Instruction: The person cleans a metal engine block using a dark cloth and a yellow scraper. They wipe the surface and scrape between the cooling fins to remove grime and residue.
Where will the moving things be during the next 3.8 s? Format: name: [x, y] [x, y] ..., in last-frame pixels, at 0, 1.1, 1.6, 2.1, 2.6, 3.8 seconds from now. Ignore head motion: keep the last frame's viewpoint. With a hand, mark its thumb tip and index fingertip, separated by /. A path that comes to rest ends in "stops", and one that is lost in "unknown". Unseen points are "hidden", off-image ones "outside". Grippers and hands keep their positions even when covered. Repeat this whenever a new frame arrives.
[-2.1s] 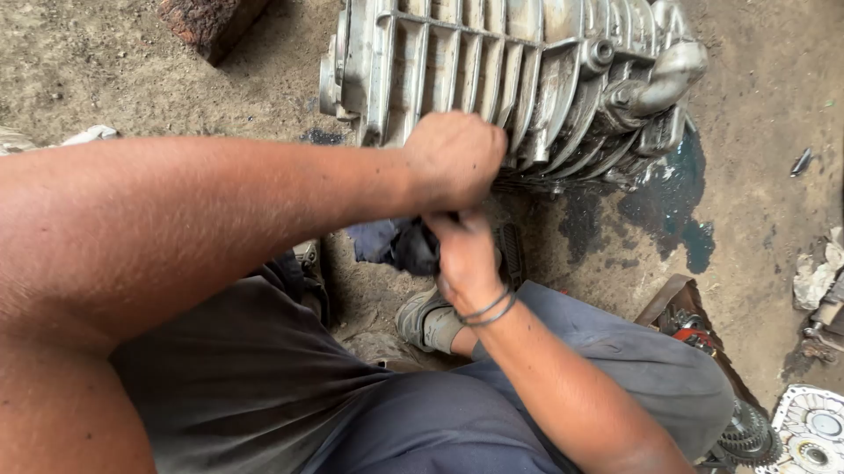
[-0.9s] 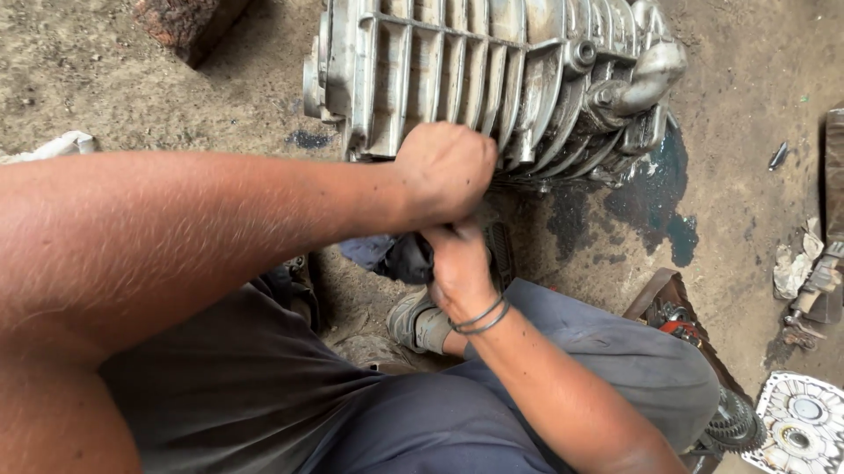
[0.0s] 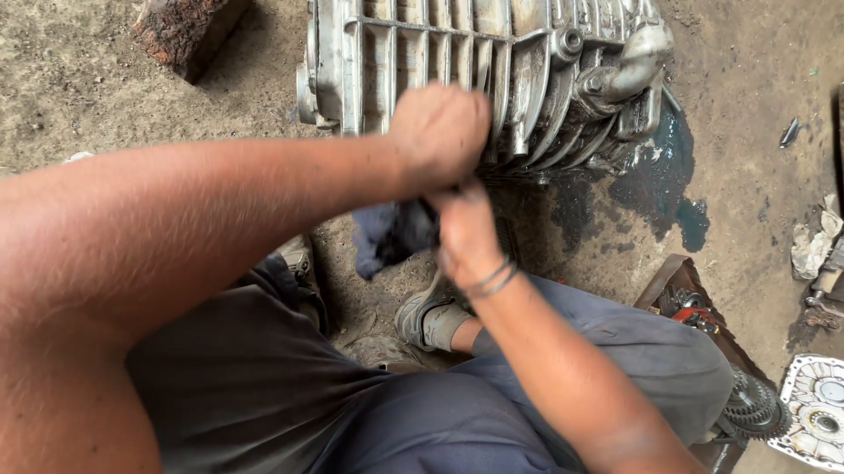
dark blue cloth: [393, 234] [391, 226] [389, 229] [399, 229] [393, 230] [401, 216]
left hand: [462, 129]/[457, 128] [464, 122]/[456, 132] [465, 121]/[453, 123] [466, 120]/[449, 127] [469, 141]/[461, 146] [470, 117]/[464, 106]

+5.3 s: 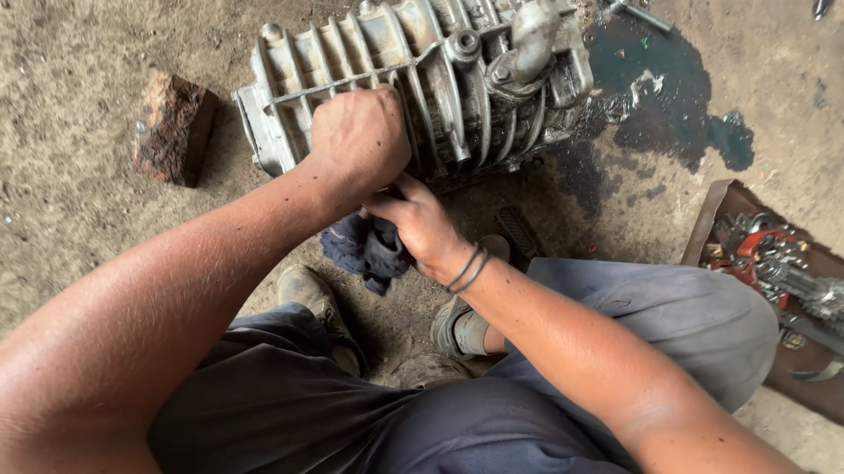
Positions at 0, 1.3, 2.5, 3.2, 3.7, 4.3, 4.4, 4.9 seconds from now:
dark blue cloth: [365, 248] [371, 254] [448, 210] [354, 175] [357, 168] [360, 165] [361, 167] [357, 172]
yellow saw-blade scraper: hidden [364, 240] [601, 89] outside outside [480, 6] [495, 22] [489, 89]
left hand: [388, 125]/[379, 129] [402, 128]/[396, 122] [478, 170]/[480, 169] [338, 33]/[328, 18] [340, 30]/[332, 21] [343, 18]/[336, 3] [337, 11]/[332, 3] [351, 34]/outside
right hand: [370, 200]/[362, 188] [380, 191]/[371, 191] [489, 101]/[474, 118] [430, 37]/[436, 46] [433, 56]/[447, 55] [420, 38]/[433, 34] [427, 27]/[443, 39] [429, 51]/[447, 65]

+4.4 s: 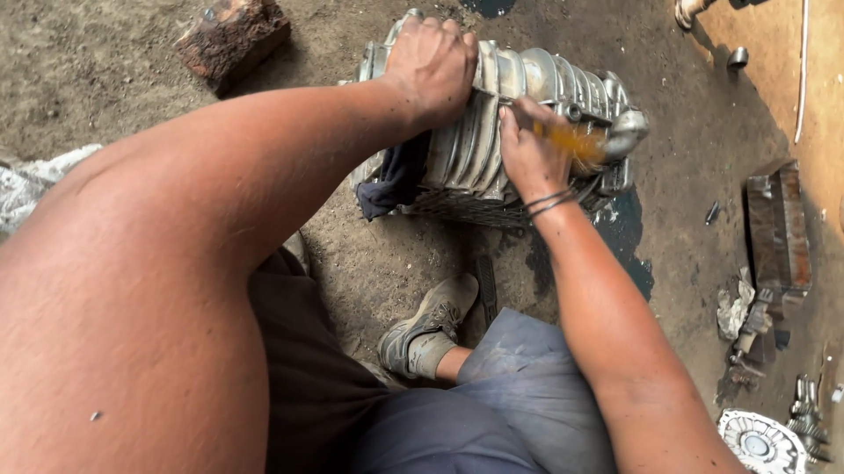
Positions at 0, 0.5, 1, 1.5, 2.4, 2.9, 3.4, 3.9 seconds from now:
yellow saw-blade scraper: [554, 133] [529, 175] [503, 190] [527, 197] [587, 146] [650, 135] [580, 94] [579, 108]
left hand: [457, 57]/[448, 48] [457, 78]/[459, 51] [461, 72]/[461, 57] [464, 75]/[467, 49] [462, 76]/[467, 42] [460, 71]/[461, 47] [461, 77]/[465, 41] [460, 83]/[468, 34]
right hand: [505, 108]/[509, 122] [500, 124]/[506, 142] [497, 155]/[499, 177] [502, 156]/[509, 172] [542, 100]/[550, 123] [562, 115]/[547, 121] [520, 98]/[520, 108] [510, 121]/[515, 131]

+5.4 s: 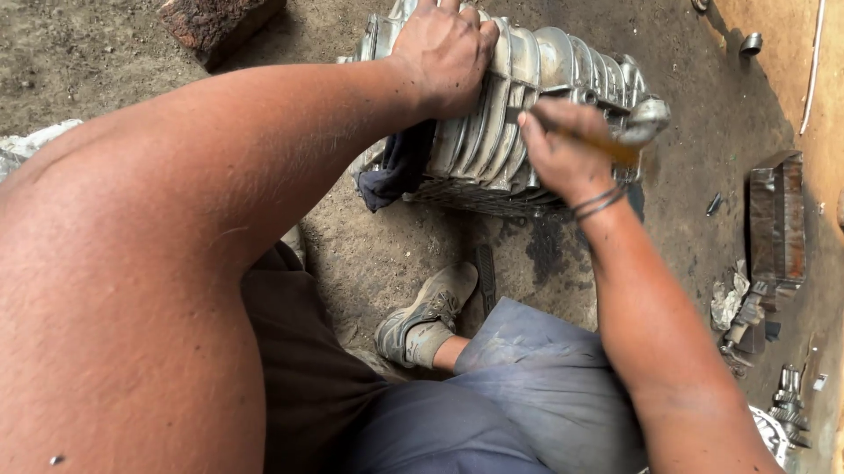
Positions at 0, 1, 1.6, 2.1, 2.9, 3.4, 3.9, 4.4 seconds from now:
dark blue cloth: [397, 169] [385, 166] [372, 154] [358, 159] [353, 168] [342, 164] [326, 160] [326, 158]
yellow saw-blade scraper: [574, 133] [611, 146] [520, 253] [450, 219] [461, 205] [444, 235] [443, 230] [443, 227]
left hand: [461, 71]/[477, 22] [458, 81]/[467, 42] [457, 60]/[460, 22] [430, 57]/[448, 13] [416, 61]/[441, 15] [410, 56]/[436, 11] [392, 45]/[417, 3] [394, 42]/[420, 4]
right hand: [525, 114]/[535, 136] [522, 146]/[514, 143] [523, 204]/[509, 165] [451, 210]/[455, 180] [464, 195]/[457, 162] [448, 227]/[441, 193] [444, 224]/[438, 192] [447, 230]/[433, 203]

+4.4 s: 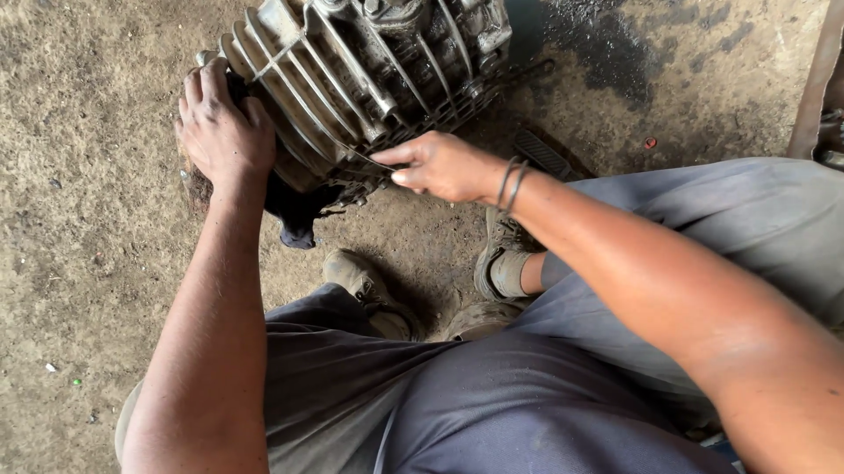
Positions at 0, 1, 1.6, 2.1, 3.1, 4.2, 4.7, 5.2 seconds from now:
yellow saw-blade scraper: [402, 172] [382, 161] [408, 174] [404, 169] [410, 171] [401, 171] [401, 167] [394, 145]
left hand: [240, 106]/[216, 66] [242, 97]/[209, 53] [241, 95]/[209, 51] [247, 95]/[212, 53] [236, 93]/[202, 49] [243, 88]/[205, 36] [243, 83]/[213, 51] [238, 89]/[200, 37]
right hand: [398, 179]/[380, 161] [363, 162]/[348, 133] [363, 161]/[348, 139] [360, 157]/[345, 132] [361, 165]/[340, 138] [359, 150]/[342, 121] [370, 150]/[354, 122] [348, 119]/[331, 94]

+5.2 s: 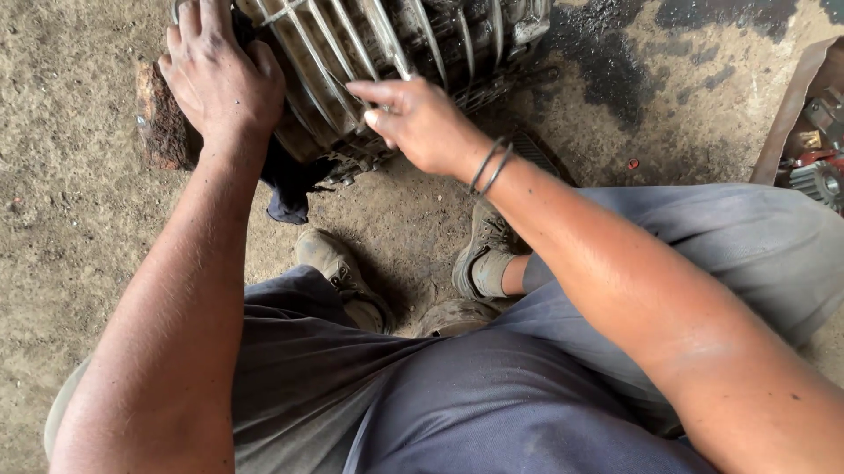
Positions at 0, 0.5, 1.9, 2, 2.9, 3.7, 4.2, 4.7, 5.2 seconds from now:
dark blue cloth: [291, 184] [288, 184] [292, 187] [294, 185] [297, 181] [293, 188] [295, 187] [299, 178] [307, 163]
yellow saw-blade scraper: [411, 138] [393, 121] [413, 124] [421, 137] [390, 119] [368, 106] [358, 99] [404, 162] [382, 164]
left hand: [239, 54]/outside [242, 47]/[216, 8] [238, 62]/outside [236, 61]/[215, 2] [240, 55]/outside [252, 50]/[211, 14] [242, 57]/[194, 5] [241, 60]/[207, 20] [240, 50]/[213, 19]
right hand: [368, 104]/[349, 75] [355, 90]/[336, 58] [367, 90]/[338, 61] [389, 111]/[365, 90] [346, 80]/[328, 50] [334, 62]/[307, 23] [311, 70]/[293, 28] [356, 147]/[351, 110] [355, 132]/[360, 130]

